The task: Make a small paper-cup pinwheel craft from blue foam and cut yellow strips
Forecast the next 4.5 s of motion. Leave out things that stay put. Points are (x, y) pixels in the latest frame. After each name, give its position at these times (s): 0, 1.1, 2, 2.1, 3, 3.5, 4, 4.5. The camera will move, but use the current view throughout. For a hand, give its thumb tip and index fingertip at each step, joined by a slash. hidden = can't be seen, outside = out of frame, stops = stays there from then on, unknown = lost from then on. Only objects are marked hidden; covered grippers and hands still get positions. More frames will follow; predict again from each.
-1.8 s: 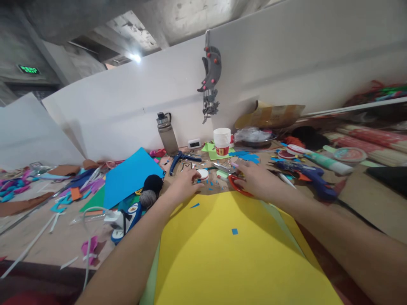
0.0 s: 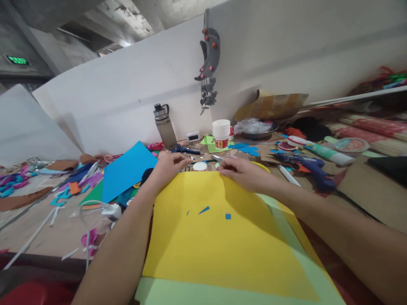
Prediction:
yellow sheet: (219, 229) (213, 157) (222, 186) (227, 188) (221, 198) (222, 204) (223, 205) (225, 210)
left hand: (191, 159)/(189, 165) (188, 154)/(184, 141) (190, 163)/(195, 152) (192, 164)/(196, 154) (185, 153)/(186, 150) stops
right hand: (221, 170)/(223, 174) (249, 135)/(247, 138) (245, 132)/(234, 130) unknown

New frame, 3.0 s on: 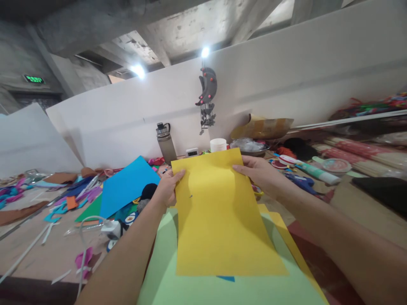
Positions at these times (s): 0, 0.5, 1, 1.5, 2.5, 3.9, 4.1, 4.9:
yellow sheet: (220, 215) (221, 222) (222, 223) (224, 228) (235, 241) (243, 253) stops
left hand: (187, 170)/(188, 167) (186, 169)/(188, 166) (187, 170)/(188, 167) (187, 171)/(188, 168) (178, 169)/(186, 171) (211, 189)/(214, 191) (211, 188)/(212, 193) (211, 189)/(209, 197)
right hand: (231, 167)/(226, 162) (233, 163)/(228, 159) (234, 161)/(230, 157) (234, 164)/(229, 156) (234, 166)/(229, 164) (219, 183)/(219, 187) (218, 182)/(218, 186) (219, 178)/(222, 188)

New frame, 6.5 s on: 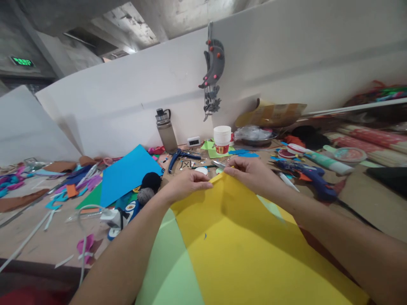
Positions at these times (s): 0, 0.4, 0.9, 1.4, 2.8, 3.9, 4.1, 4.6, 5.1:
yellow sheet: (248, 244) (235, 244) (235, 244) (234, 246) (232, 241) (234, 244) stops

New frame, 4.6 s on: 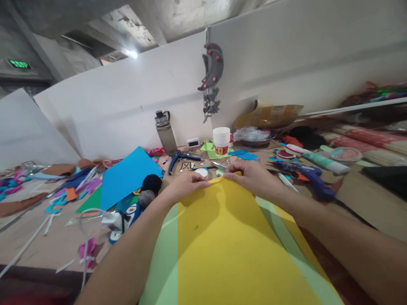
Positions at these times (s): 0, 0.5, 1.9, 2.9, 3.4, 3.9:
left hand: (211, 184)/(209, 188) (212, 185)/(209, 190) (217, 187)/(213, 192) (215, 186)/(207, 195) (219, 190)/(217, 197) (210, 187)/(207, 193)
right hand: (225, 173)/(228, 178) (224, 175)/(226, 180) (223, 175)/(231, 182) (221, 180)/(224, 185) (221, 188)/(221, 192) (228, 179)/(232, 185)

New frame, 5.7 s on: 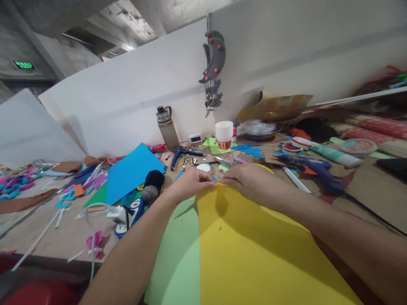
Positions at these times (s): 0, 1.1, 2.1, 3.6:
yellow sheet: (258, 246) (262, 247) (263, 251) (248, 236)
left hand: (219, 185)/(214, 189) (216, 183)/(208, 193) (218, 189)/(215, 194) (201, 186)/(199, 187)
right hand: (224, 179)/(229, 187) (227, 179)/(235, 188) (224, 182)/(231, 189) (236, 168)/(248, 172)

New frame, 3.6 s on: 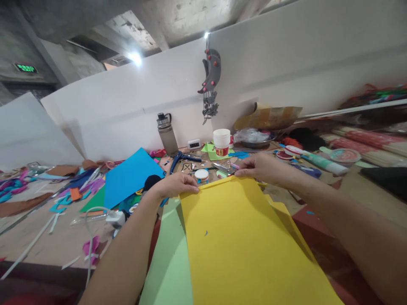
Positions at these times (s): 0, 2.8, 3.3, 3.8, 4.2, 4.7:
yellow sheet: (245, 241) (266, 234) (265, 230) (254, 224) (235, 216) (240, 222)
left hand: (200, 191)/(197, 192) (210, 189)/(206, 199) (209, 188)/(202, 195) (200, 174)/(198, 178) (198, 166)/(196, 166) (208, 169)/(208, 168)

